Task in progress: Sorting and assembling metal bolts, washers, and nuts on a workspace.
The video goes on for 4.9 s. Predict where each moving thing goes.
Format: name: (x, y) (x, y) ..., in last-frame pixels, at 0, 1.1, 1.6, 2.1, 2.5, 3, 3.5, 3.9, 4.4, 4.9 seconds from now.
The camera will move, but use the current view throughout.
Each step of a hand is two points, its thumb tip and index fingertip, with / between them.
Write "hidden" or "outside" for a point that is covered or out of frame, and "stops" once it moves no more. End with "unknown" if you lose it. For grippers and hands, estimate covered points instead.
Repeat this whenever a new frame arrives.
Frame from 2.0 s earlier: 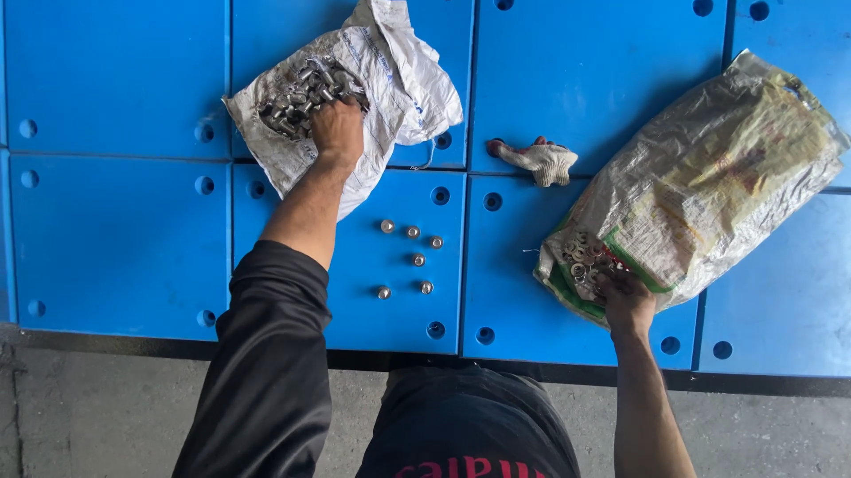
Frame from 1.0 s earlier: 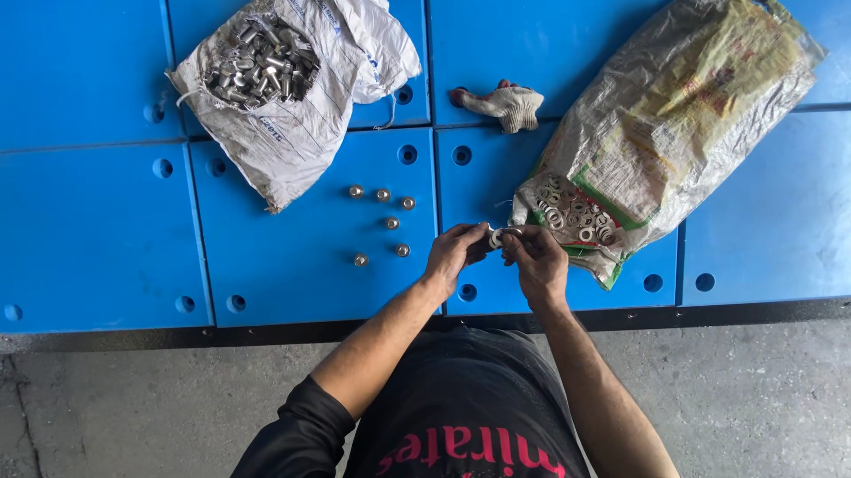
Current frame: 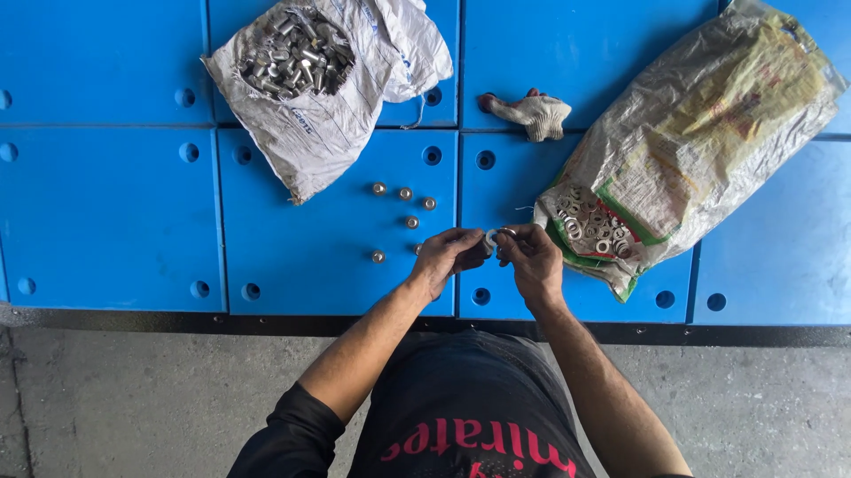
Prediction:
white sack of bolts: (323, 82) (323, 82) (321, 78) (338, 85) (347, 88) stops
steel hex bolt: hidden hidden hidden hidden hidden (413, 183) (464, 231) (459, 230) (330, 228) (332, 240)
handful of steel washers: (507, 236) (500, 234) (501, 225) (491, 224) (493, 217) (480, 217) (485, 224) stops
left hand: (476, 232)/(483, 239) (377, 167)/(365, 154) (373, 131)/(374, 118) (381, 166)/(383, 150) (343, 85)/(327, 73) (413, 179)/(408, 178) (473, 239)/(475, 220) (467, 240)/(471, 214) (349, 218)/(340, 207) (346, 242)/(331, 231)
right hand: (502, 238)/(506, 234) (501, 233)/(505, 230) (503, 224)/(506, 221) (493, 220)/(496, 218) (493, 214)/(496, 212) (484, 215)/(484, 212) (479, 224)/(481, 221) (485, 223)/(484, 219) (484, 225)/(484, 220) (479, 229)/(478, 225)

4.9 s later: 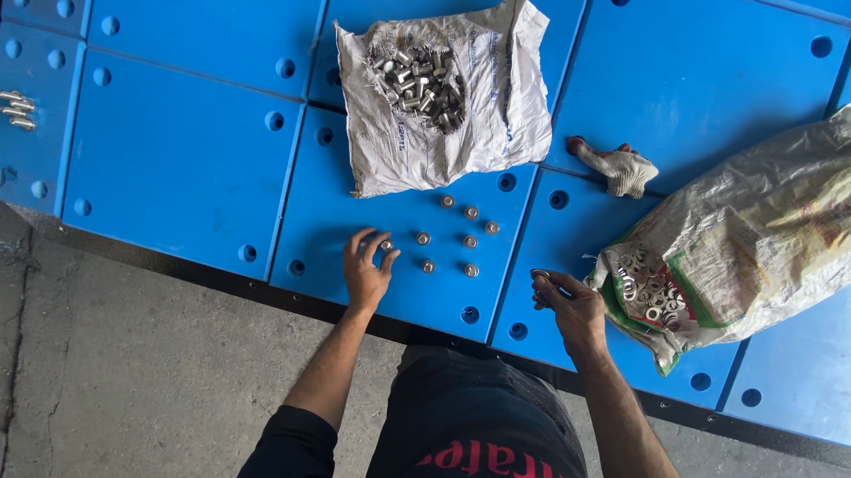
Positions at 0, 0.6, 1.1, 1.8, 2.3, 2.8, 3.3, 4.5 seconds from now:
steel hex bolt: hidden hidden hidden (476, 216) (515, 279) (453, 274) (413, 274) (405, 269)
handful of steel washers: (541, 278) (531, 280) (526, 283) (532, 270) (537, 287) (571, 296) (559, 300) (532, 295)
left hand: (396, 249)/(385, 235) (417, 111)/(407, 94) (410, 102)/(415, 101) (478, 225)/(477, 209) (518, 297)/(526, 274) (469, 288)/(468, 272) (431, 260)/(423, 249) (490, 277)/(495, 267)
right hand: (540, 281)/(537, 274) (530, 283)/(527, 276) (527, 284)/(529, 285) (536, 274)/(536, 271) (544, 288)/(535, 287) (575, 292)/(568, 289) (561, 294)/(557, 294) (532, 290)/(534, 289)

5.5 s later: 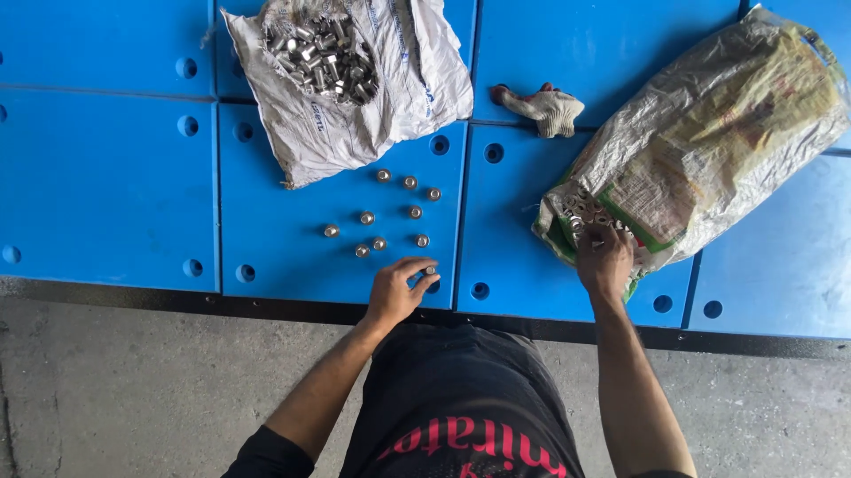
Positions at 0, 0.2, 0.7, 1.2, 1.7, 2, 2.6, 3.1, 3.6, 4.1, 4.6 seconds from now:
steel hex bolt: (429, 271) (409, 271) (402, 268) stops
steel hex bolt: hidden hidden hidden hidden (383, 154) (461, 233) (481, 262) (476, 258) (461, 265) (345, 194) (340, 198)
handful of steel washers: hidden hidden hidden hidden (591, 239) (539, 240) (500, 259) (493, 258) (480, 265) (501, 266) (490, 246)
left hand: (438, 276)/(435, 263) (418, 277)/(416, 264) (380, 153)/(372, 149) (356, 75)/(345, 67) (372, 156)/(377, 149) (450, 234)/(456, 226) (475, 264)/(482, 255) (464, 258)/(477, 247) (476, 283)/(482, 256) (350, 199)/(344, 193) (328, 91)/(317, 81)
right hand: (578, 233)/(587, 229) (573, 224)/(602, 213) (556, 222)/(586, 201) (602, 210)/(613, 210) (620, 224)/(606, 217) (554, 233)/(538, 241) (501, 244)/(495, 269) (498, 244)/(505, 286) (481, 263)/(489, 272) (506, 251)/(497, 266) (493, 245)/(482, 248)

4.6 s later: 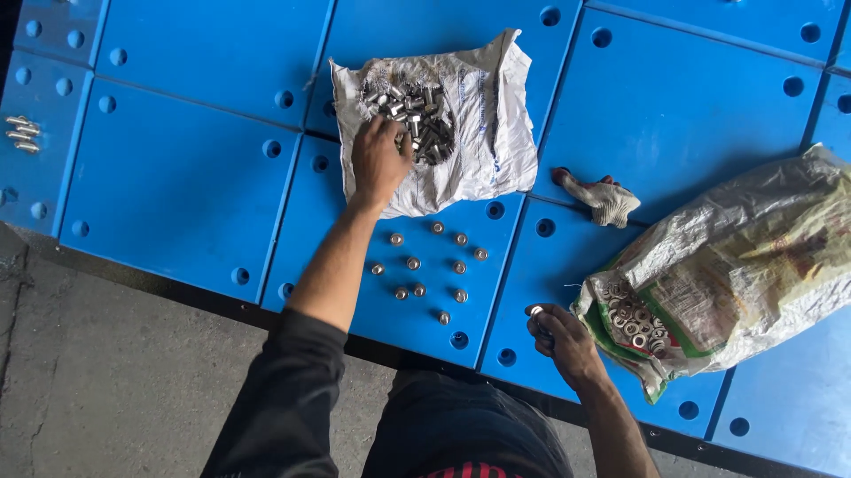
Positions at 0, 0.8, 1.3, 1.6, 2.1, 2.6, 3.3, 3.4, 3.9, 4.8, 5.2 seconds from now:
steel hex bolt: hidden hidden (495, 279) (518, 304) (516, 312) (446, 264) (436, 266) stops
steel hex bolt: hidden hidden hidden hidden hidden hidden hidden hidden (455, 237) (508, 307) (439, 242)
handful of steel washers: (537, 313) (531, 310) (527, 301) (538, 311) (534, 328) (530, 323) (520, 306) (523, 303) (512, 301) (535, 314) (537, 316)
left hand: (408, 143)/(399, 133) (404, 115)/(391, 103) (489, 282)/(492, 265) (515, 313)/(521, 296) (510, 320)/(522, 298) (454, 270)/(448, 260) (440, 148)/(429, 135) (438, 150)/(427, 139) (449, 230)/(458, 219) (510, 321)/(522, 296) (447, 249)/(440, 235)
right hand: (541, 313)/(527, 313) (535, 310)/(519, 312) (538, 301)/(521, 306) (544, 307)/(535, 325) (543, 315)/(530, 340) (537, 307)/(525, 328) (528, 299)/(520, 315) (531, 298)/(529, 316) (518, 300)/(513, 311) (533, 304)/(526, 325) (535, 303)/(529, 325)

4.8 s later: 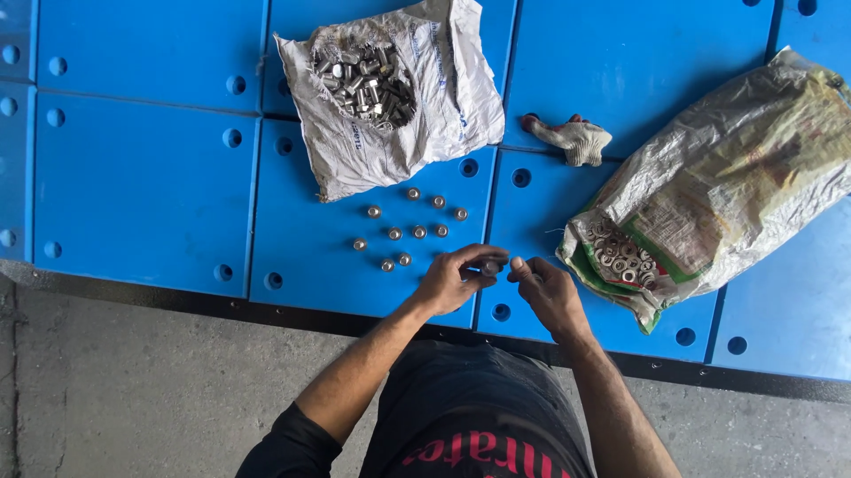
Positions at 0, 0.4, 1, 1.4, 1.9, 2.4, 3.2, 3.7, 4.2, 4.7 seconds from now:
steel hex bolt: (491, 266) (416, 211) (409, 227) stops
steel hex bolt: hidden hidden hidden hidden (476, 250) (493, 282) (463, 254) stops
steel hex bolt: hidden hidden hidden hidden hidden hidden hidden hidden (386, 135) (495, 276)
handful of steel washers: (520, 270) (522, 271) (526, 281) (510, 271) (502, 267) (537, 289) (536, 287) (530, 287) (520, 291) (517, 278)
left hand: (495, 280)/(504, 252) (426, 216)/(417, 203) (391, 116)/(384, 112) (382, 100)/(369, 83) (464, 243)/(471, 241) (485, 275)/(492, 277) (469, 262)/(474, 255) (416, 127)/(410, 115) (398, 134)/(396, 130) (489, 268)/(492, 270)
right hand: (516, 259)/(513, 282) (519, 258)/(516, 282) (527, 259)/(516, 263) (514, 259)/(506, 273) (497, 266)/(503, 275) (500, 287)/(512, 278) (529, 283)/(520, 271) (529, 266)/(520, 275) (516, 273)/(512, 273) (513, 273)/(519, 284)

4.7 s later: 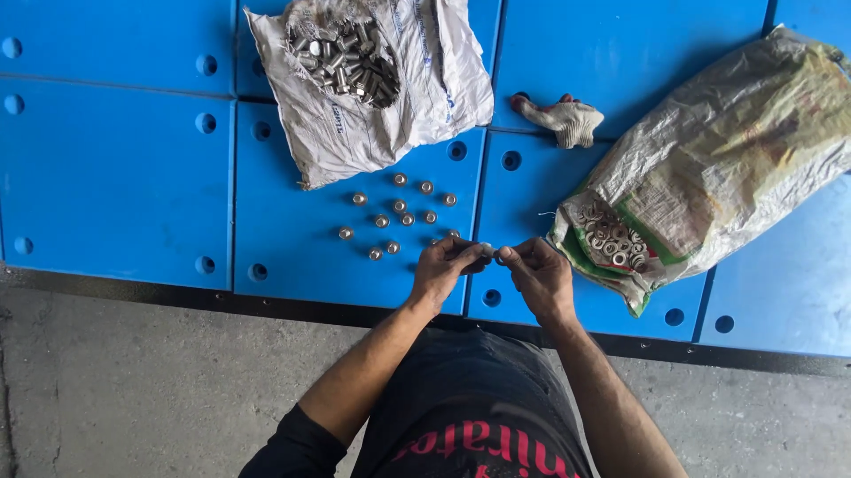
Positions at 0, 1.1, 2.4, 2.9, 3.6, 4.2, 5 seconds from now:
steel hex bolt: (484, 255) (494, 239) (486, 251) stops
steel hex bolt: hidden hidden hidden (374, 111) (499, 254) (507, 222) (490, 222)
handful of steel washers: (507, 256) (557, 261) (520, 272) (511, 256) (528, 258) hidden hidden
left hand: (478, 247)/(482, 249) (502, 246)/(499, 237) (393, 81)/(369, 58) (392, 118)/(380, 111) (505, 264)/(510, 246) (516, 232)/(510, 221) (361, 93)/(348, 80)
right hand: (503, 251)/(509, 262) (547, 257)/(553, 268) (517, 267)/(527, 277) (510, 254)/(517, 262) (510, 251)/(518, 263) (563, 250)/(547, 260) (549, 292)/(556, 294)

